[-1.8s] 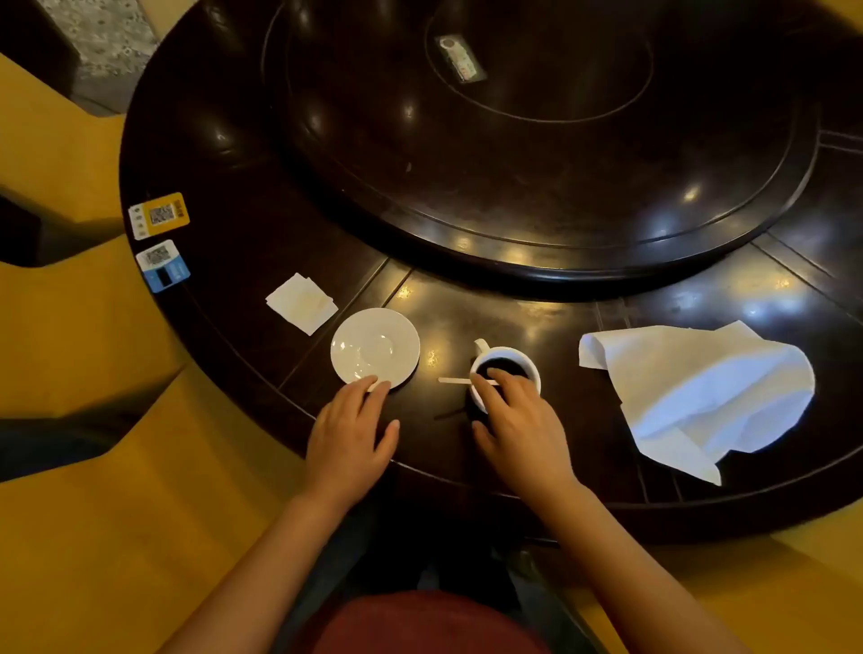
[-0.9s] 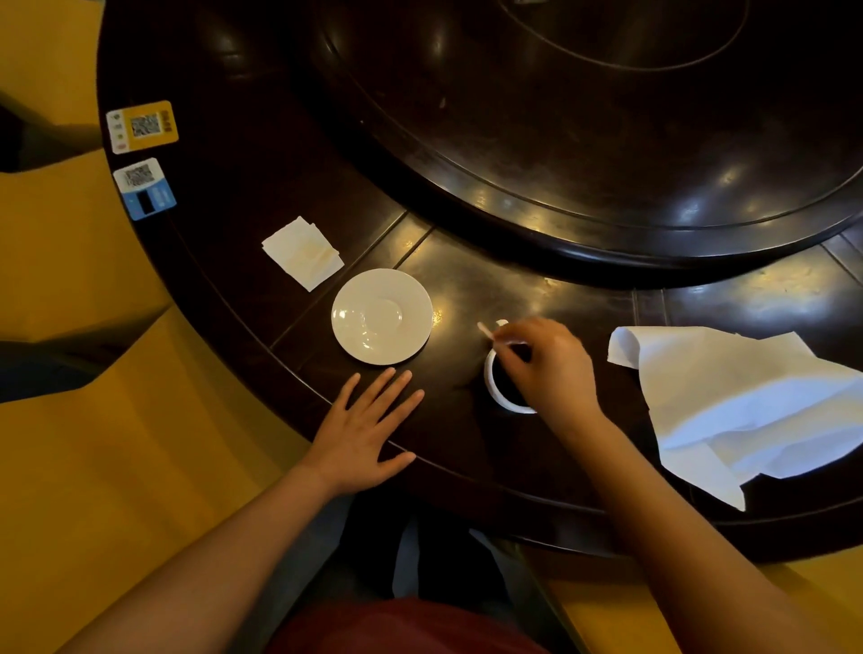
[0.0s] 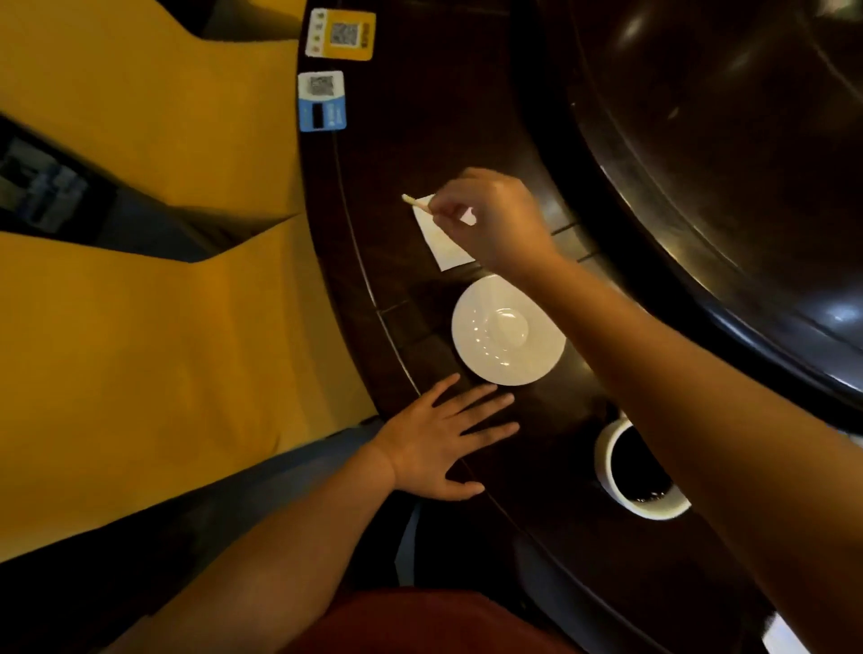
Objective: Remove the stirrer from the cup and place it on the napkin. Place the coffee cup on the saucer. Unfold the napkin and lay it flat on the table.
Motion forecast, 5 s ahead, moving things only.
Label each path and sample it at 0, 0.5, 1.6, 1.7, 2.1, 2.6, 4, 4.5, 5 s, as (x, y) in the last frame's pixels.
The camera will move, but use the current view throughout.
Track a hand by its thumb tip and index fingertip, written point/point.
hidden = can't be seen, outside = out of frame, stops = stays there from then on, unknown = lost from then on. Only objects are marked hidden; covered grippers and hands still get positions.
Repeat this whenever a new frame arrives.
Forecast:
wooden stirrer: (423, 205) (369, 261) (416, 247) stops
white coffee cup: (639, 469) (639, 469) (639, 469) (639, 469) (643, 461) (556, 331) (519, 323) (527, 330) (527, 330)
white cloth napkin: (782, 638) (782, 638) (782, 638) (782, 638) (782, 638) (782, 638) (782, 638) (782, 638) outside
left hand: (481, 476)/(514, 413) (482, 473)/(512, 411) (482, 480)/(514, 416) (481, 480)/(513, 416) (483, 481)/(514, 416) (482, 481)/(516, 417) (485, 482)/(518, 420) (654, 525)/(683, 482) (765, 590)/(826, 602)
right hand: (438, 210)/(430, 206) (389, 250)/(379, 246) (600, 483)/(669, 413) (598, 490)/(674, 418) (600, 488)/(677, 417) (522, 371)/(581, 283) (496, 359)/(545, 274) (768, 588)/(828, 562) (741, 641)/(799, 626)

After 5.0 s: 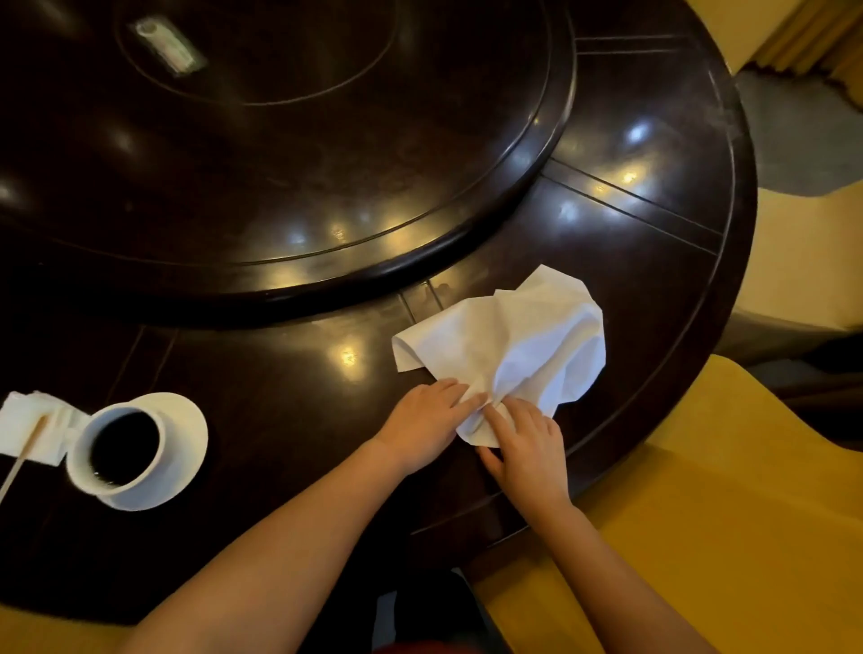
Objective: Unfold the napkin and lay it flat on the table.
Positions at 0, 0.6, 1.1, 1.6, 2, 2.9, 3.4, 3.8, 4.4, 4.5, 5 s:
white cloth napkin: (512, 348) (462, 360) (402, 304) (358, 275) outside (368, 320) (382, 360) (382, 382) stops
left hand: (457, 414)/(486, 383) (352, 313)/(360, 312) (203, 334)/(203, 342) (54, 225)/(78, 233) unknown
right hand: (481, 454)/(490, 411) (447, 311)/(440, 310) (380, 89)/(364, 114) (480, 92)/(469, 107) unknown

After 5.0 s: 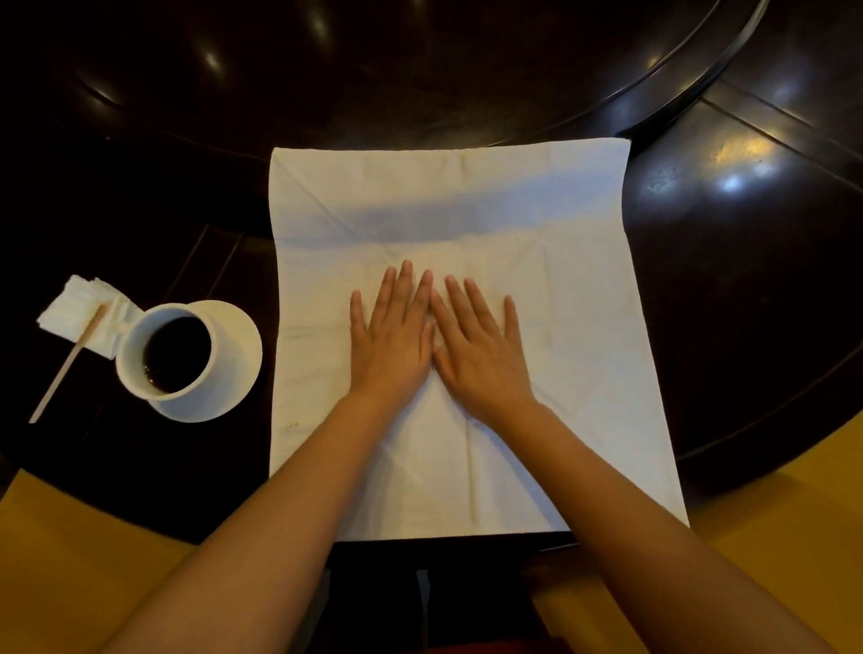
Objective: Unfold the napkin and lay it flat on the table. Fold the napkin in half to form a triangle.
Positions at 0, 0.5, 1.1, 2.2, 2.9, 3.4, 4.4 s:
white cloth napkin: (465, 330) (465, 330) (465, 330) (456, 343) (403, 282) (397, 293) (473, 374)
left hand: (425, 320)/(420, 270) (379, 306)/(353, 254) (495, 387)/(483, 328) (440, 361)/(462, 357) (373, 336)/(339, 277) (397, 352)/(368, 304) (424, 432)/(439, 373)
right hand: (435, 342)/(438, 292) (565, 253)/(589, 207) (604, 516)/(583, 427) (490, 284)/(486, 267) (293, 146)/(293, 140) (292, 158)/(289, 135) (457, 425)/(468, 366)

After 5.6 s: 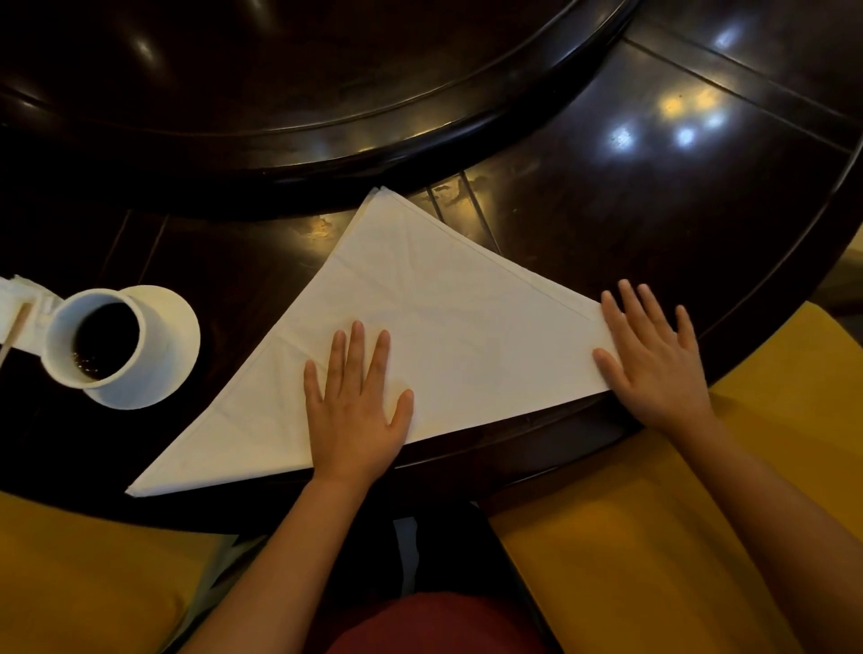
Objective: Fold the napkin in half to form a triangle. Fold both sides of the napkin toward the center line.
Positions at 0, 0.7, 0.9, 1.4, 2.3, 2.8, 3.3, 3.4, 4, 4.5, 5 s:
white cloth napkin: (398, 351) (398, 351) (398, 351) (398, 351) (398, 351) (398, 351) (393, 351) (394, 350) (366, 343) (355, 345) (355, 344)
left hand: (407, 387)/(377, 331) (361, 401)/(334, 354) (294, 433)/(262, 391) (321, 408)/(273, 365) (404, 370)/(359, 314) (458, 381)/(437, 315) (460, 381)/(437, 316) (460, 381)/(434, 315) (444, 368)/(405, 307) (442, 370)/(420, 318) (447, 374)/(421, 319)
right hand: (592, 343)/(610, 292) (417, 370)/(411, 316) (415, 371)/(408, 317) (403, 370)/(393, 317) (440, 308)/(445, 259) (628, 359)/(666, 327) (610, 343)/(609, 315) (587, 332)/(584, 315) (401, 206)/(402, 208) (392, 190)/(399, 193) (391, 265)/(373, 221)

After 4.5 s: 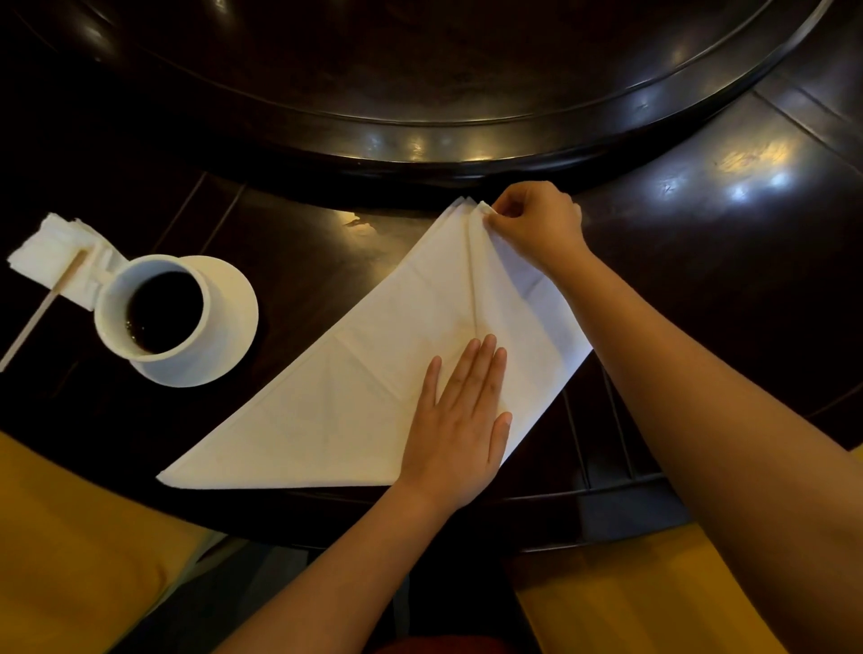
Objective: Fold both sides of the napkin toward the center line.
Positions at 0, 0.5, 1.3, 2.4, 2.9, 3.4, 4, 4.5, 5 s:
white cloth napkin: (418, 364) (425, 367) (425, 367) (425, 367) (425, 367) (417, 367) (437, 334) (444, 338) (453, 350)
left hand: (506, 410)/(491, 348) (507, 414)/(491, 349) (501, 440)/(487, 374) (380, 446)/(351, 391) (219, 482)/(186, 449) (188, 452)/(178, 432) (339, 351)/(340, 323) (420, 326)/(412, 265) (446, 345)/(443, 283)
right hand: (488, 207)/(493, 211) (470, 286)/(459, 235) (507, 411)/(516, 347) (398, 425)/(396, 357) (394, 428)/(392, 361) (376, 432)/(380, 363) (350, 361)/(349, 354) (437, 214)/(441, 216) (453, 236)/(451, 197)

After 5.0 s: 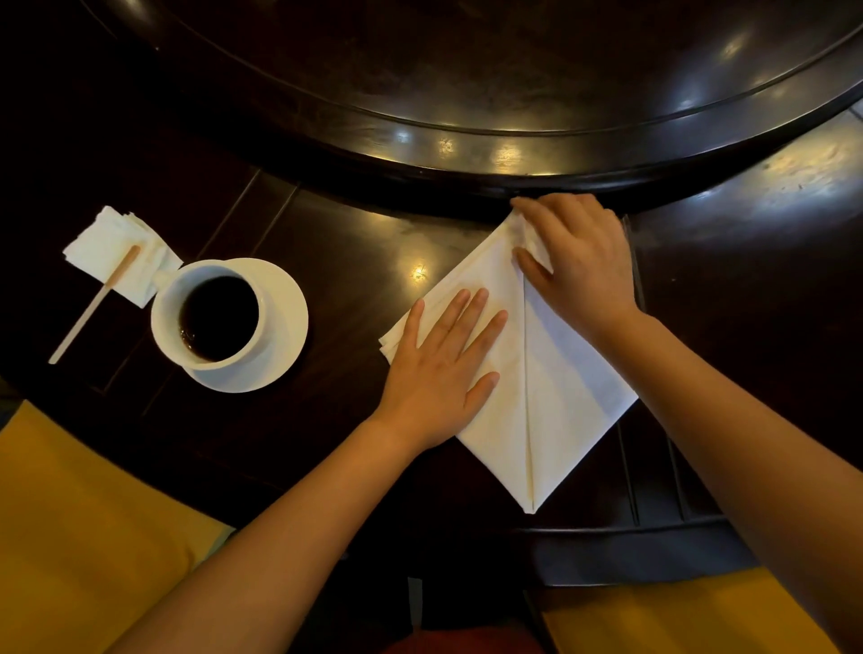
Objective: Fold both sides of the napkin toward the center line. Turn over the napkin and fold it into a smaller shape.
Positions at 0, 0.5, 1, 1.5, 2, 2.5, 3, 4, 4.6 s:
white cloth napkin: (515, 357) (515, 357) (515, 357) (515, 357) (515, 357) (515, 357) (521, 423) (610, 353) (525, 363)
left hand: (497, 368)/(497, 302) (514, 417)/(539, 357) (520, 433)/(520, 371) (495, 328)/(472, 270) (429, 390)/(382, 329) (460, 321)/(437, 283) (458, 328)/(454, 321) (455, 383)/(499, 331) (495, 352)/(486, 292)
right hand: (512, 253)/(513, 212) (520, 281)/(505, 230) (514, 289)/(507, 234) (512, 300)/(508, 246) (505, 320)/(506, 261) (567, 330)/(589, 309) (565, 342)/(578, 319) (716, 415)/(691, 367) (501, 358)/(511, 305)

